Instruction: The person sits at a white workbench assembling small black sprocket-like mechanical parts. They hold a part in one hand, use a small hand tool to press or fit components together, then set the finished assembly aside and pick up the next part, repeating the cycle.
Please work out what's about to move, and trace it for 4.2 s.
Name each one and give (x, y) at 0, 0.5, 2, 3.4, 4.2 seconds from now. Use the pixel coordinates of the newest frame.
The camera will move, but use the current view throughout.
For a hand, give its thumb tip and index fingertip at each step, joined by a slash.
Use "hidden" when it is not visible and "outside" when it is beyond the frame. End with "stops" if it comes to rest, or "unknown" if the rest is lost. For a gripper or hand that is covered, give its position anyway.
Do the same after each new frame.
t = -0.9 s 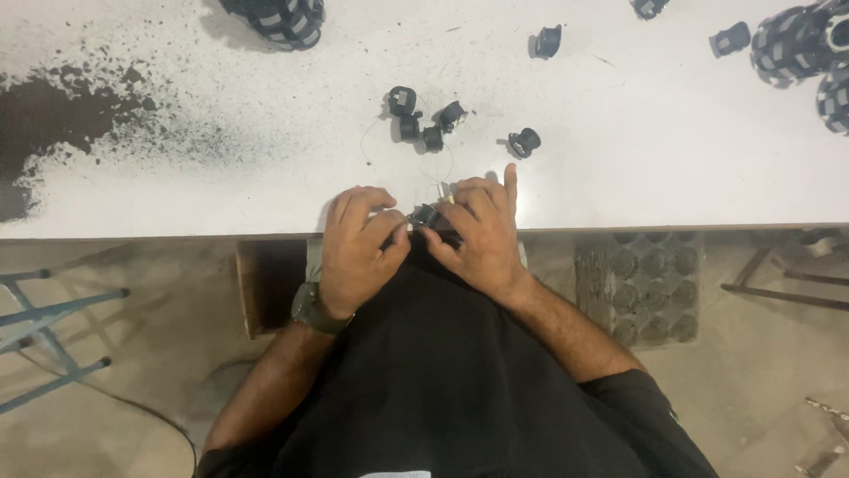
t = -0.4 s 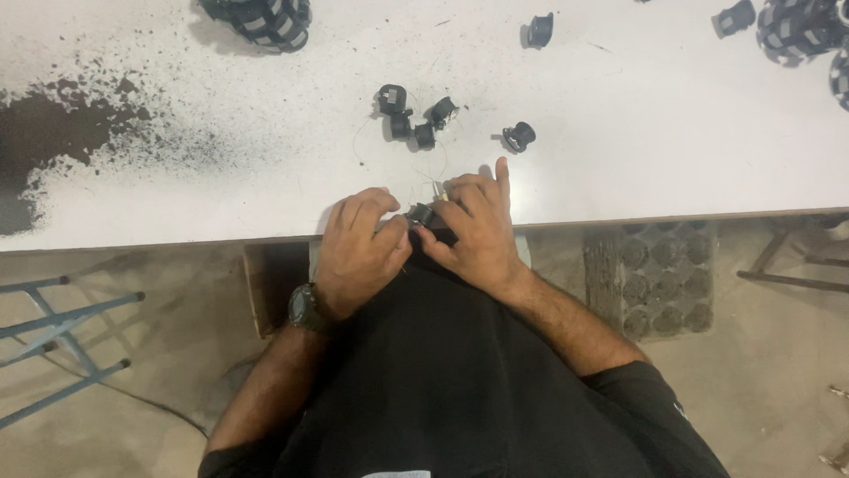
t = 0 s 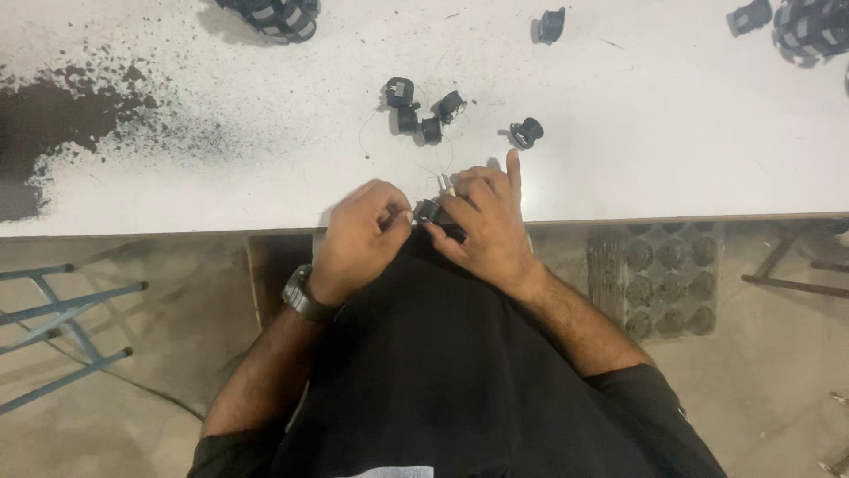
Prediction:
small black plastic bobbin: (426, 211) (433, 213) (542, 58) stops
small black plastic bobbin: (431, 130) (431, 130) (406, 171) (435, 205) (435, 205)
small metal-tipped hand tool: (448, 194) (451, 236) (495, 195) (460, 235) (460, 238)
left hand: (407, 213)/(403, 208) (420, 222)/(411, 219) (412, 186)/(410, 156) (426, 225)/(424, 214) (427, 223)/(427, 219)
right hand: (431, 230)/(439, 203) (446, 237)/(449, 225) (507, 206)/(492, 199) (454, 235)/(458, 221) (447, 232)/(447, 223)

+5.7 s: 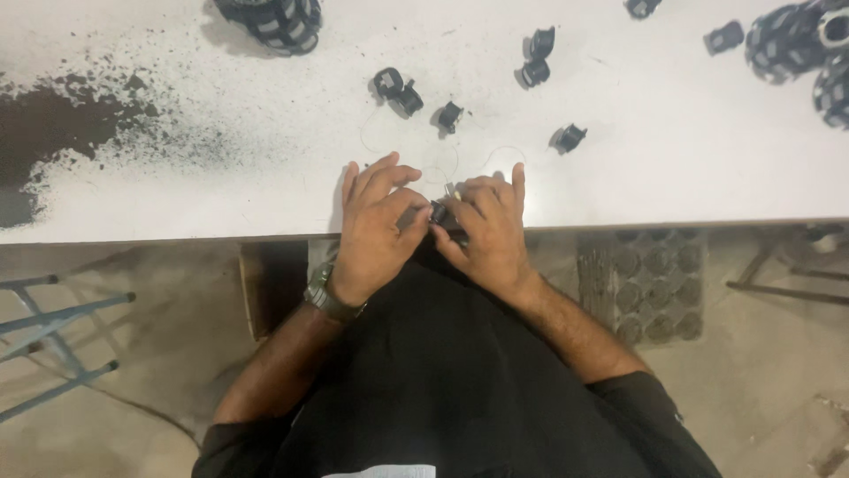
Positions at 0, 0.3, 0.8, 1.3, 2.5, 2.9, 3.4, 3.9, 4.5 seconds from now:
small black plastic bobbin: (440, 212) (435, 218) (439, 217) (442, 218) (572, 96) stops
small black plastic bobbin: (450, 117) (450, 117) (450, 117) (450, 117) (443, 208) (436, 213) stops
small metal-tipped hand tool: (455, 198) (452, 204) (455, 201) (462, 249) (458, 186) (458, 205) (478, 245) (463, 246) (460, 248)
left hand: (424, 212)/(421, 209) (411, 224)/(409, 219) (413, 220)/(410, 217) (425, 230)/(422, 225) (423, 224)/(438, 202) (431, 225)/(413, 217) (425, 234)/(420, 220) (422, 230)/(421, 219) (425, 225)/(422, 218)
right hand: (438, 230)/(444, 202) (434, 237)/(442, 209) (439, 234)/(444, 206) (450, 243)/(454, 233) (447, 225)/(451, 191) (438, 225)/(455, 214) (466, 232)/(463, 223) (449, 235)/(452, 229) (445, 236)/(450, 230)

